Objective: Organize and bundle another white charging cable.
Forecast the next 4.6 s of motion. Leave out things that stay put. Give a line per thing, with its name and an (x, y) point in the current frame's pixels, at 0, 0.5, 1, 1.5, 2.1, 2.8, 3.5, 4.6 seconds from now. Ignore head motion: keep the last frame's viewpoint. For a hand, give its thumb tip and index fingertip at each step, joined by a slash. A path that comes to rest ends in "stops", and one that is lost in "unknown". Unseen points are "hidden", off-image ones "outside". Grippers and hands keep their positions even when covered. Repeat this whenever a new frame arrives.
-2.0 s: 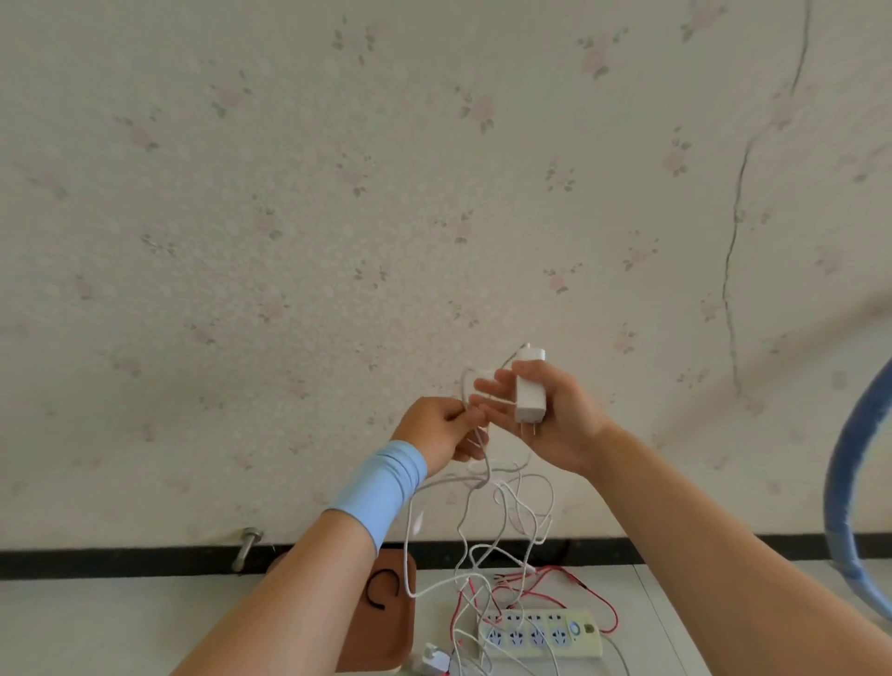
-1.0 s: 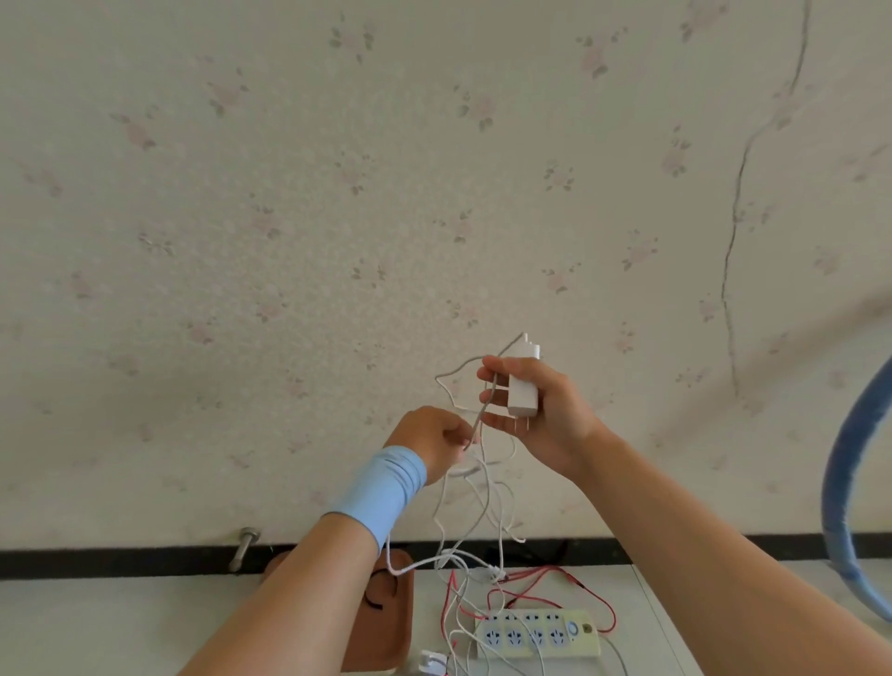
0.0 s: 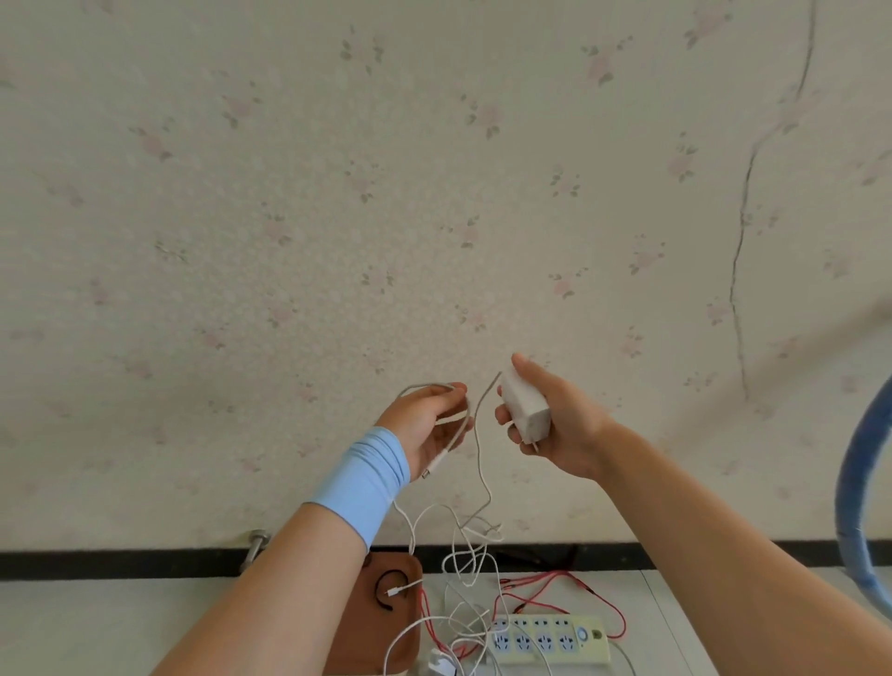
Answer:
white charger with cable: (525, 406) (501, 463) (531, 487) (500, 518) (518, 526) (497, 558) (539, 543) (521, 525)
left hand: (464, 393)/(470, 392) (464, 392)/(466, 396) (458, 389)/(463, 393) (468, 390)/(474, 392) (464, 459)/(474, 405) (466, 408)/(444, 434) (406, 347)/(405, 371) (476, 364)/(509, 396)
right hand: (507, 362)/(499, 398) (474, 414)/(462, 432) (464, 428)/(458, 458) (472, 435)/(466, 433) (483, 443)/(470, 444) (464, 443)/(440, 465) (435, 441)/(447, 458) (476, 396)/(468, 418)

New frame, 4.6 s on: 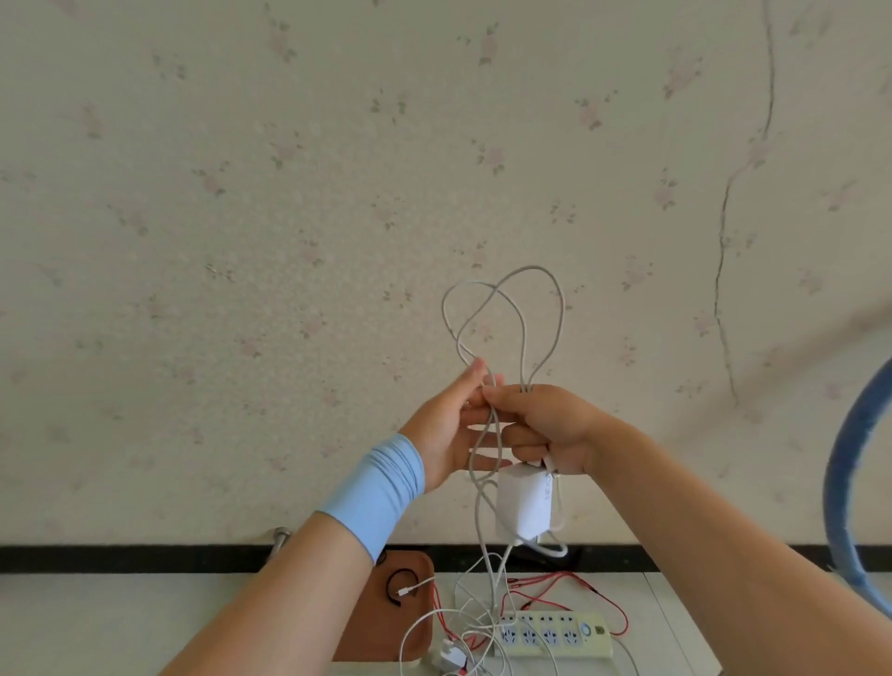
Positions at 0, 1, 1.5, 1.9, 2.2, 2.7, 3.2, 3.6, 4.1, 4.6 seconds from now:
white charger with cable: (524, 502) (566, 466) (535, 518) (533, 497) (545, 486) (550, 489) (531, 485) (516, 465) (539, 514) (553, 538)
left hand: (486, 367)/(513, 394) (410, 391)/(420, 412) (439, 371)/(445, 379) (486, 410)/(478, 414) (453, 414)/(469, 421) (405, 474)/(412, 476) (490, 430)/(499, 448) (455, 434)/(470, 453) (446, 385)/(465, 390) (381, 373)/(401, 368)
right hand: (485, 395)/(479, 413) (542, 357)/(519, 381) (441, 449)/(448, 471) (479, 399)/(497, 432) (514, 383)/(512, 403) (511, 389)/(509, 408) (499, 380)/(493, 394) (517, 375)/(514, 375) (456, 425)/(469, 452) (465, 480)/(468, 499)

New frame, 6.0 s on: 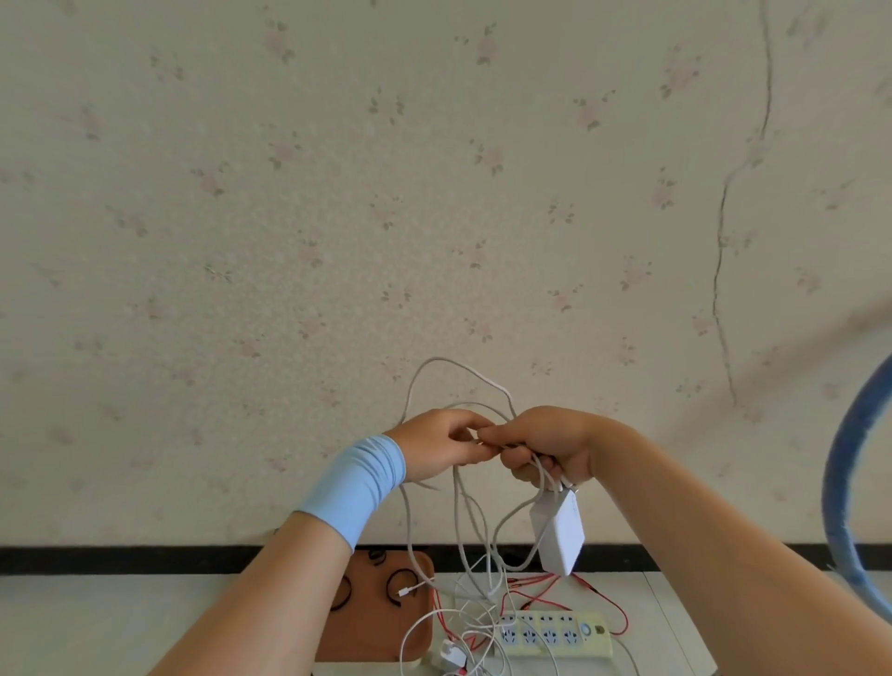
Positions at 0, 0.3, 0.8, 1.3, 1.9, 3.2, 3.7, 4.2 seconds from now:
white charger with cable: (557, 530) (562, 532) (562, 522) (589, 521) (549, 517) (551, 491) (534, 531) (500, 562)
left hand: (493, 445)/(498, 436) (448, 413)/(456, 436) (412, 376)/(435, 385) (455, 502)/(421, 503) (486, 462)/(485, 449) (412, 382)/(426, 399) (406, 383)/(413, 391) (421, 381)/(425, 391)
right hand: (479, 436)/(494, 461) (471, 454)/(493, 469) (469, 446)/(482, 482) (498, 444)/(537, 440) (486, 457)/(509, 450) (487, 395)/(520, 417) (426, 429)/(432, 479) (414, 507)/(438, 525)

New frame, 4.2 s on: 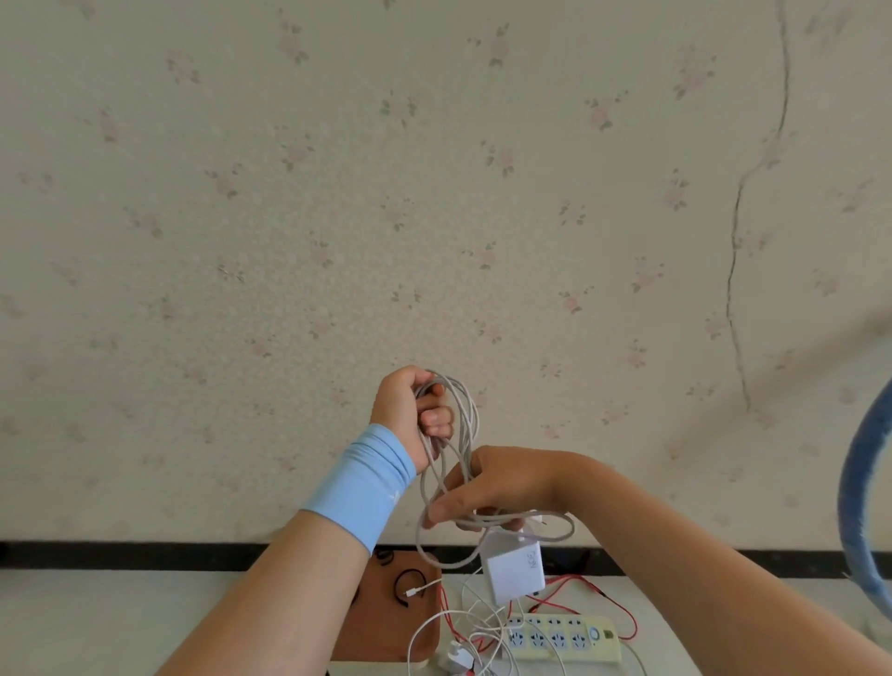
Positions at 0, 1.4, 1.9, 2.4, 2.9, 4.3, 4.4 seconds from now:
white charger with cable: (511, 565) (518, 550) (538, 545) (567, 558) (536, 511) (474, 510) (488, 536)
left hand: (432, 382)/(436, 392) (420, 343)/(393, 382) (398, 346)/(400, 382) (508, 483)/(498, 417) (491, 424)/(479, 441) (452, 352)/(433, 381) (453, 350)/(436, 382)
right hand: (425, 509)/(449, 526) (461, 497)/(482, 483) (483, 479)/(489, 474) (488, 482)/(491, 490) (480, 438)/(507, 450) (447, 443)/(429, 468) (442, 448)/(431, 479)

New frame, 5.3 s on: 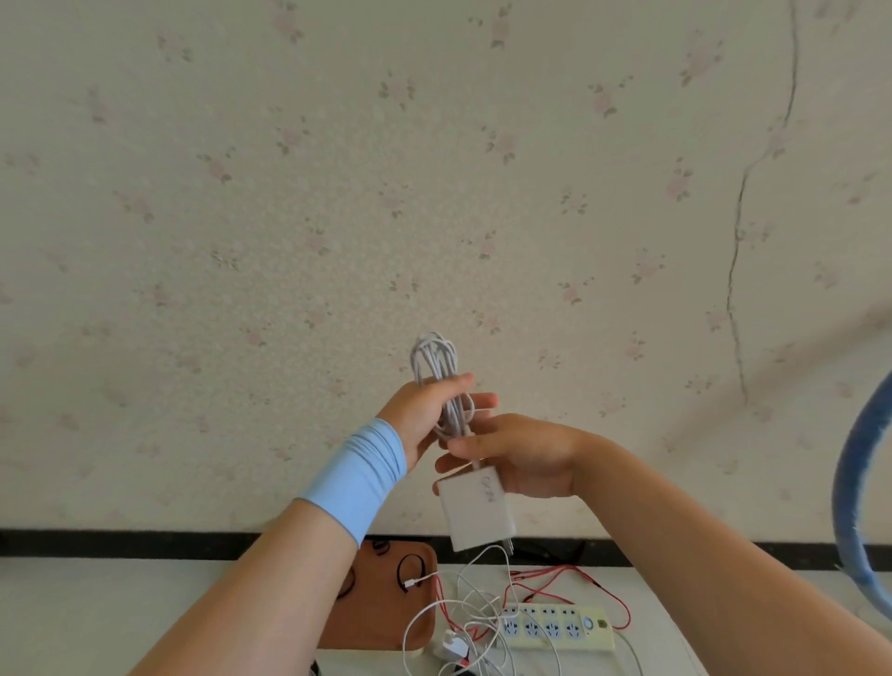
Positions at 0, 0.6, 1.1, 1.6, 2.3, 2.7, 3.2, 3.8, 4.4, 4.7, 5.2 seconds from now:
white charger with cable: (475, 507) (445, 566) (429, 546) (364, 549) (343, 573) (339, 585) (356, 557) (410, 538) (443, 498) (431, 488) (420, 509)
black velcro strap: (411, 570) (411, 570) (411, 570) (411, 570) (411, 570) (402, 572) (394, 474) (436, 442) (478, 421) (455, 396) (449, 402)
left hand: (474, 379)/(486, 391) (483, 469)/(465, 472) (451, 482)/(440, 485) (403, 496)/(402, 492) (355, 527)/(364, 530) (355, 537)/(364, 541) (369, 498)/(373, 503) (445, 460)/(453, 457) (449, 392)/(468, 419) (429, 367)/(452, 397) (438, 374)/(458, 406)
right hand: (448, 451)/(431, 447) (437, 387)/(446, 408) (432, 414)/(445, 434) (359, 423)/(389, 446) (409, 552)/(402, 539) (402, 567)/(404, 572) (390, 468)/(387, 471) (409, 438)/(421, 441) (444, 405)/(458, 414) (463, 401)/(461, 417) (459, 421)/(457, 423)

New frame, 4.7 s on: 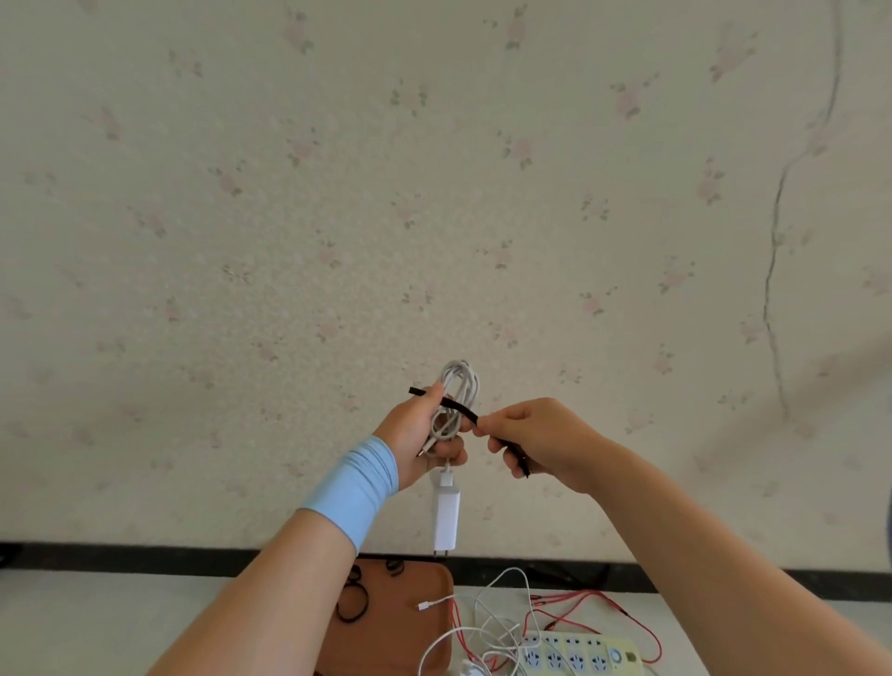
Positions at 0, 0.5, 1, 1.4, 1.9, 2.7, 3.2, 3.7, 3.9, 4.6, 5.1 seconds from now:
white charger with cable: (446, 516) (434, 539) (420, 544) (423, 517) (453, 543) (460, 573) (397, 558) (413, 554) (452, 569) (440, 563) (439, 535)
black velcro strap: (471, 415) (465, 422) (469, 442) (474, 443) (489, 451) (466, 441) (443, 447) (470, 452) (480, 456) (465, 451) (463, 460)
left hand: (443, 384)/(468, 416) (453, 392)/(474, 425) (470, 403)/(480, 438) (471, 403)/(466, 429) (495, 417)/(479, 445) (468, 433)/(476, 446) (442, 426)/(449, 449) (465, 417)/(466, 447) (475, 421)/(460, 459) (468, 420)/(464, 446) (476, 431)/(472, 452)
right hand: (479, 421)/(478, 438) (475, 443)/(473, 445) (500, 392)/(477, 434) (483, 425)/(481, 437) (495, 431)/(500, 442) (462, 425)/(462, 431) (453, 459)/(446, 463) (472, 477)/(482, 456) (480, 489)/(487, 457) (475, 470)/(494, 430) (463, 467)/(488, 435)

